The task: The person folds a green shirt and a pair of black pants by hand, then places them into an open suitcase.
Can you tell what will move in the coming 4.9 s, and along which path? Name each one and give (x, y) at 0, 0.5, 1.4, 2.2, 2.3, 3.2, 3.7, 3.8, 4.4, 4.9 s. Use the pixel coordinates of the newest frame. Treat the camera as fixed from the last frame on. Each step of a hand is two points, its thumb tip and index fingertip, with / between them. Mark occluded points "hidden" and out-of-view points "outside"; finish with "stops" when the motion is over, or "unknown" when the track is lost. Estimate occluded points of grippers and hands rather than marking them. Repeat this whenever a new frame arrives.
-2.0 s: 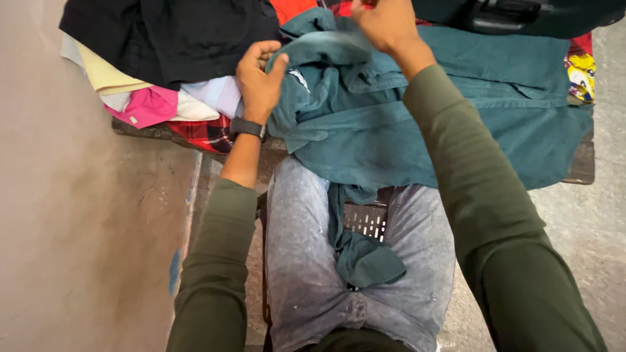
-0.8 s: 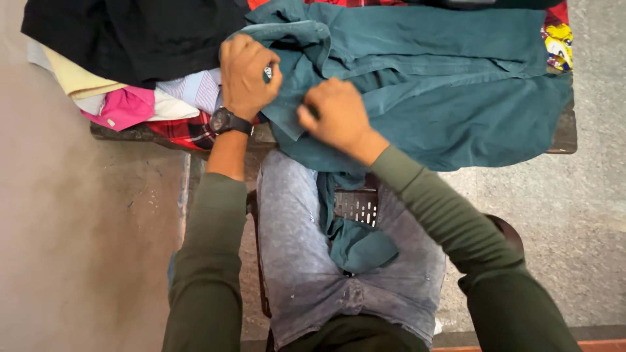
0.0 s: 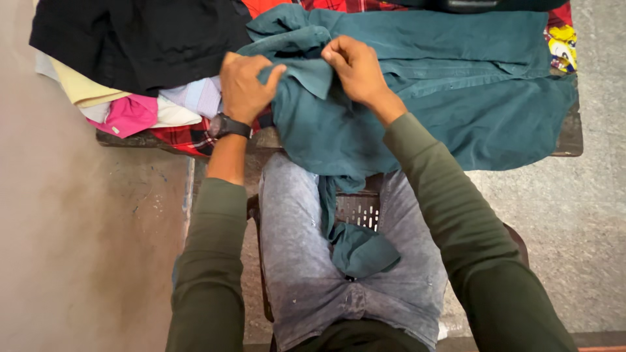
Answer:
green button-up shirt: (411, 88) (390, 82) (404, 88) (400, 80) (397, 81) (403, 84) (406, 87) (404, 88) (401, 85) (399, 90)
left hand: (284, 68)/(269, 70) (319, 91)/(319, 70) (327, 98)/(328, 65) (344, 116)/(332, 109) (334, 104)/(323, 110) (365, 142)/(362, 137) (360, 111)/(356, 86) (352, 109)/(348, 95) (384, 141)/(370, 131) (376, 137)/(366, 134)
right hand: (327, 53)/(330, 56) (386, 94)/(390, 78) (327, 263)/(340, 240) (503, 61)/(533, 47) (489, 75)/(520, 58) (485, 79)/(502, 69) (487, 83)/(499, 75) (494, 76)/(501, 69) (517, 66)/(543, 68) (531, 61)/(559, 48)

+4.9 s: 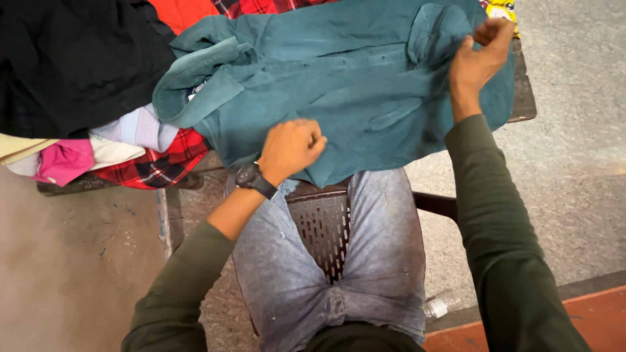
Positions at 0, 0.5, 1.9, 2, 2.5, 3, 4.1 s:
left hand: (325, 140)/(315, 139) (295, 122)/(286, 127) (334, 135)/(315, 126) (336, 163)/(328, 145) (309, 123)/(294, 114) (294, 147)/(272, 143) (307, 130)/(289, 104)
right hand: (466, 37)/(489, 19) (467, 37)/(468, 31) (468, 39)/(467, 36) (467, 32)/(467, 32) (462, 54)/(455, 48) (469, 45)/(463, 38) (484, 47)/(497, 46)

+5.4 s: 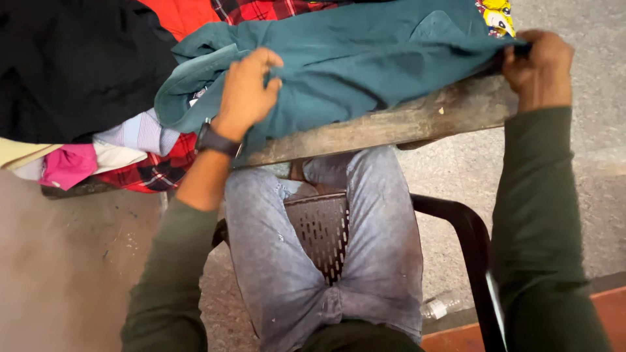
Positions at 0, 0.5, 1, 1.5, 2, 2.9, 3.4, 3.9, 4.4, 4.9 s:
green button-up shirt: (337, 66) (335, 70) (334, 73) (337, 66) (331, 74) (326, 68) (312, 72) (317, 70) (316, 69) (326, 69)
left hand: (279, 82)/(278, 63) (272, 56)/(271, 57) (271, 53)/(267, 31) (265, 47)/(262, 26) (269, 59)/(261, 35) (135, 72)/(127, 76) (165, 83)/(156, 71) (206, 115)/(199, 97) (190, 105)/(192, 103) (207, 105)/(194, 118)
right hand: (524, 38)/(544, 35) (396, 70)/(408, 46) (457, 38)/(452, 31) (422, 31)/(435, 22) (402, 50)/(419, 27) (270, 96)/(268, 59) (237, 108)/(216, 78) (264, 89)/(262, 84) (253, 116)/(255, 92) (242, 108)/(234, 85)

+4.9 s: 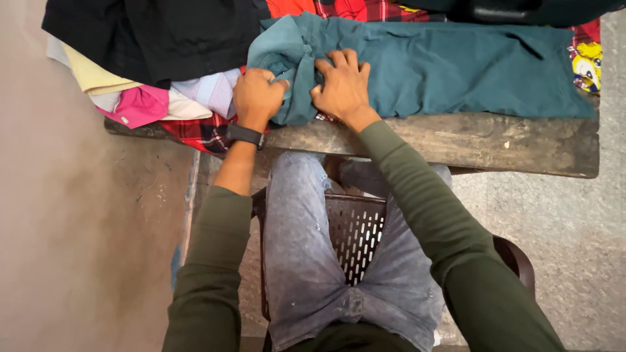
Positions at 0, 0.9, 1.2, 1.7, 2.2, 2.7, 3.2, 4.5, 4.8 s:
green button-up shirt: (416, 70) (400, 66) (416, 59) (412, 71) (408, 70) (398, 79) (374, 76) (359, 79) (368, 74)
left hand: (288, 79)/(271, 88) (376, 116)/(379, 81) (369, 75)/(349, 39) (378, 113)/(387, 83) (378, 111)/(372, 108) (468, 66)/(475, 68) (416, 57)/(450, 66) (230, 75)/(219, 69) (266, 34)/(259, 33)
right hand: (318, 90)/(317, 65) (397, 87)/(407, 61) (503, 64)/(520, 45) (543, 73)/(567, 69) (533, 104)/(528, 107) (558, 108)/(557, 87) (486, 90)/(479, 84) (411, 104)/(421, 73) (414, 106)/(423, 74)

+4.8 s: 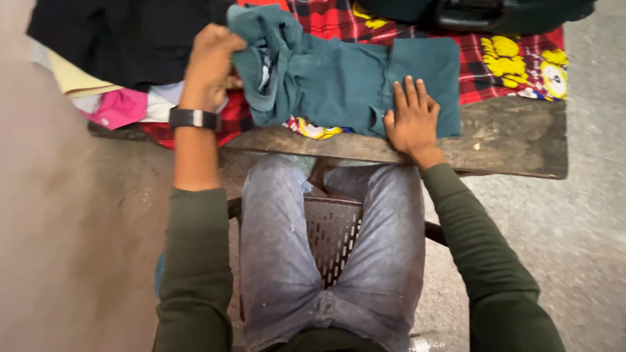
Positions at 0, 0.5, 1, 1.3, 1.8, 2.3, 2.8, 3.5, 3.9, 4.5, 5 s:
green button-up shirt: (342, 83) (379, 80) (377, 87) (375, 84) (360, 91) (361, 92) (361, 79) (394, 103) (389, 96) stops
left hand: (242, 42)/(235, 41) (391, 86)/(372, 62) (361, 66)/(353, 54) (328, 74)/(302, 58) (331, 51)/(309, 41) (353, 57)/(328, 38) (350, 35)/(347, 40) (406, 78)/(404, 52) (387, 89)/(390, 66) (389, 95)/(391, 78) (389, 81)/(387, 56)
right hand: (389, 115)/(398, 85) (387, 115)/(397, 84) (441, 101)/(461, 94) (448, 82)/(452, 78) (347, 100)/(365, 76) (334, 104)/(342, 73) (349, 102)/(357, 61) (386, 106)/(401, 76) (387, 102)/(402, 70) (392, 98)/(401, 74) (391, 97)/(403, 73)

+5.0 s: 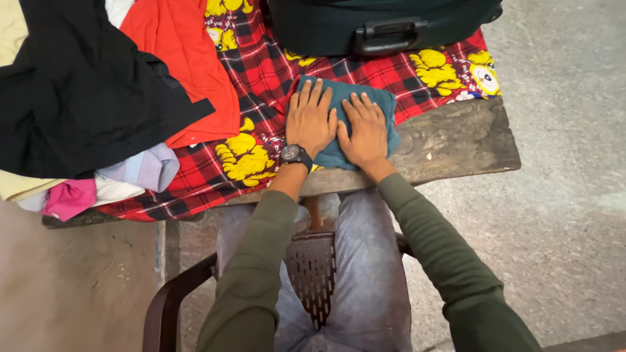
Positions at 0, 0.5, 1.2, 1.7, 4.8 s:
left hand: (334, 110)/(327, 88) (334, 120)/(336, 96) (335, 115)/(330, 89) (333, 109)/(304, 81) (388, 10)/outside

